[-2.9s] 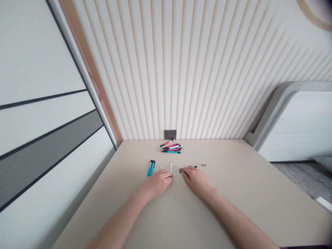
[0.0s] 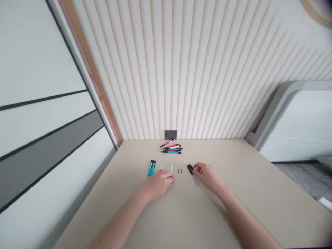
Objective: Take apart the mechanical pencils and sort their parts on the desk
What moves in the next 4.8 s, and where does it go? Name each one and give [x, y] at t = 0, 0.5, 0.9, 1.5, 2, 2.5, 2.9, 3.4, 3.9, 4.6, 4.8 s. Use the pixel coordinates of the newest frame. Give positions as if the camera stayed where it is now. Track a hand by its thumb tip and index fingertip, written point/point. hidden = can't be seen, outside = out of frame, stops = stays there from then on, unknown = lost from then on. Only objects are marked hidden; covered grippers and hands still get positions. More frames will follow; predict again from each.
turquoise pencil barrel: [174, 152] [174, 152] [174, 152] [174, 152] [174, 152] [174, 152] [173, 153] [172, 156] [175, 161] [177, 167] [178, 167]
black pencil grip: hidden hidden hidden hidden hidden hidden hidden [165, 155] [165, 161] [167, 167] [168, 167]
left hand: [172, 183]/[173, 186] [177, 188]/[179, 181] [181, 188]/[183, 177] [182, 186]/[184, 176] [183, 189]/[182, 180] [183, 191]/[183, 180] [179, 186]/[179, 181] [158, 164]/[162, 157] [160, 164]/[161, 155] [163, 168]/[164, 167] [164, 169]/[165, 169]
right hand: [196, 170]/[194, 169] [196, 171]/[192, 167] [195, 171]/[191, 167] [193, 173]/[189, 168] [192, 174]/[189, 167] [190, 165]/[187, 164] [180, 154]/[177, 152] [180, 155]/[179, 156] [184, 160]/[181, 159] [187, 167]/[184, 170] [189, 166]/[185, 170]

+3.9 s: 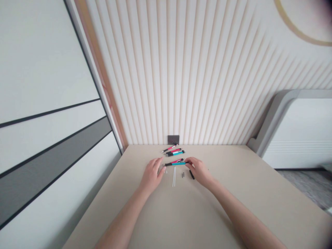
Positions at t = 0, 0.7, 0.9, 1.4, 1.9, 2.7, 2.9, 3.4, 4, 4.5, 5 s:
turquoise pencil barrel: [178, 164] [180, 170] [181, 170] [181, 170] [183, 171] [183, 171] [183, 171] [192, 160] [176, 177] [176, 186] [171, 172]
black pencil grip: [169, 165] [171, 170] [172, 170] [172, 171] [175, 171] [175, 171] [175, 172] [186, 154] [171, 164] [176, 170] [172, 161]
small silver cone tip: hidden hidden hidden hidden hidden hidden [169, 171] [164, 164] [177, 173] [178, 178] [206, 156]
left hand: [164, 167]/[165, 159] [167, 171]/[168, 170] [168, 172]/[169, 172] [167, 172]/[166, 177] [169, 174]/[170, 170] [169, 174]/[170, 174] [169, 173]/[168, 176] [164, 167]/[165, 166] [177, 175]/[177, 177] [179, 179]/[176, 186] [172, 173]/[176, 172]
right hand: [187, 163]/[184, 163] [190, 170]/[187, 174] [192, 170]/[188, 173] [192, 171]/[188, 171] [190, 172]/[188, 175] [190, 172]/[188, 174] [190, 172]/[187, 173] [196, 165]/[193, 166] [183, 178]/[180, 175] [181, 182]/[176, 180] [208, 160]/[205, 158]

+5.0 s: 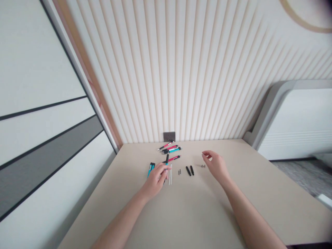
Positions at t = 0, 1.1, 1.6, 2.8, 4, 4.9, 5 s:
turquoise pencil barrel: [166, 172] [167, 170] [169, 173] [173, 171] [172, 170] stops
black pencil grip: [167, 159] [174, 165] [178, 171] [185, 170] [184, 170] [186, 169] [187, 169]
small silver cone tip: [202, 153] [205, 163] hidden [204, 163] stops
left hand: [167, 172]/[171, 170] [166, 173]/[171, 168] [169, 176]/[174, 173] [166, 172]/[167, 174] [164, 169]/[164, 175] [166, 171]/[167, 169] [166, 171]/[167, 168]
right hand: [204, 156]/[202, 155] [207, 164]/[203, 163] [198, 160]/[195, 159] [186, 167]/[188, 178] [185, 170]/[183, 172] stops

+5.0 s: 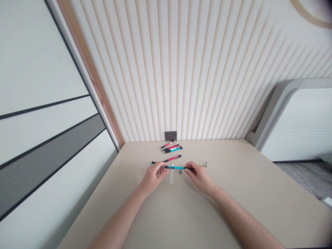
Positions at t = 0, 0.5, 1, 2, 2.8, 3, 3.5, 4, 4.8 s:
turquoise pencil barrel: [175, 167] [174, 168] [174, 168] [171, 162] [174, 173] [173, 173] [174, 173] [153, 158] [140, 171]
black pencil grip: [188, 169] [187, 169] [188, 171] [190, 184] [189, 185] stops
left hand: [167, 170]/[168, 167] [166, 169]/[167, 168] [166, 168]/[166, 167] [163, 165]/[163, 164] [169, 171]/[169, 172] [169, 171]/[169, 171] [168, 171]/[168, 171] [149, 158]/[150, 157] [146, 162]/[147, 160]
right hand: [186, 170]/[185, 171] [186, 170]/[183, 168] [185, 170]/[183, 173] [186, 185]/[184, 185] [181, 179]/[176, 177] [180, 179]/[177, 179] [181, 176]/[178, 178] [182, 174]/[180, 175] [165, 174]/[161, 175]

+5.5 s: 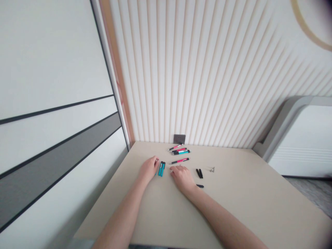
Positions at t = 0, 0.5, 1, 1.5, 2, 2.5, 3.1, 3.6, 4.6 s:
turquoise pencil barrel: [157, 168] [158, 168] [160, 167] [166, 162] stops
black pencil grip: [200, 186] [200, 184] [201, 183] [199, 177] [203, 173] [207, 173] [204, 175] [203, 177] [192, 172]
thin white inner tube: [185, 185] [185, 185] [186, 185] [187, 178] [187, 172] [178, 163] [184, 169] [184, 169] [188, 168]
left hand: [159, 161]/[159, 162] [159, 161]/[160, 162] [159, 160]/[160, 160] [183, 177]/[186, 177] [178, 172]/[180, 173] [174, 168]/[178, 166] [186, 181]/[186, 183] [182, 185]/[187, 178] [189, 179]/[191, 178]
right hand: [174, 173]/[170, 171] [186, 181]/[185, 181] [194, 185]/[193, 187] [195, 179]/[193, 181] [199, 173]/[195, 174] [202, 171]/[198, 173] [199, 173]/[196, 176] [197, 176]/[194, 178] [196, 167]/[193, 169]

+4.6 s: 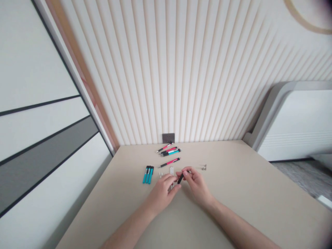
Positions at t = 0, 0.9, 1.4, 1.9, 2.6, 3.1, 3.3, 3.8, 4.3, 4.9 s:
red mechanical pencil: [170, 163] [170, 163] [170, 163] [170, 163] [170, 163] [170, 163] [170, 163] [174, 169] [178, 166] [175, 170]
black pencil grip: [181, 178] [170, 174] [175, 181] [198, 167] [196, 173] [196, 175] [196, 175] hidden hidden hidden
left hand: [179, 186]/[181, 183] [170, 178]/[171, 176] [174, 184]/[175, 183] [172, 181]/[175, 184] [173, 184]/[175, 186] [160, 173]/[162, 175] [155, 170]/[157, 172] [160, 172]/[163, 167] [163, 167]/[165, 166] [159, 170]/[160, 180]
right hand: [185, 172]/[182, 174] [185, 175]/[183, 178] [182, 183]/[178, 180] [201, 169]/[202, 174] [198, 176]/[200, 179] [185, 163]/[182, 162] [177, 161]/[176, 161] [184, 170]/[182, 170] [193, 162]/[187, 165] [189, 171]/[185, 168]

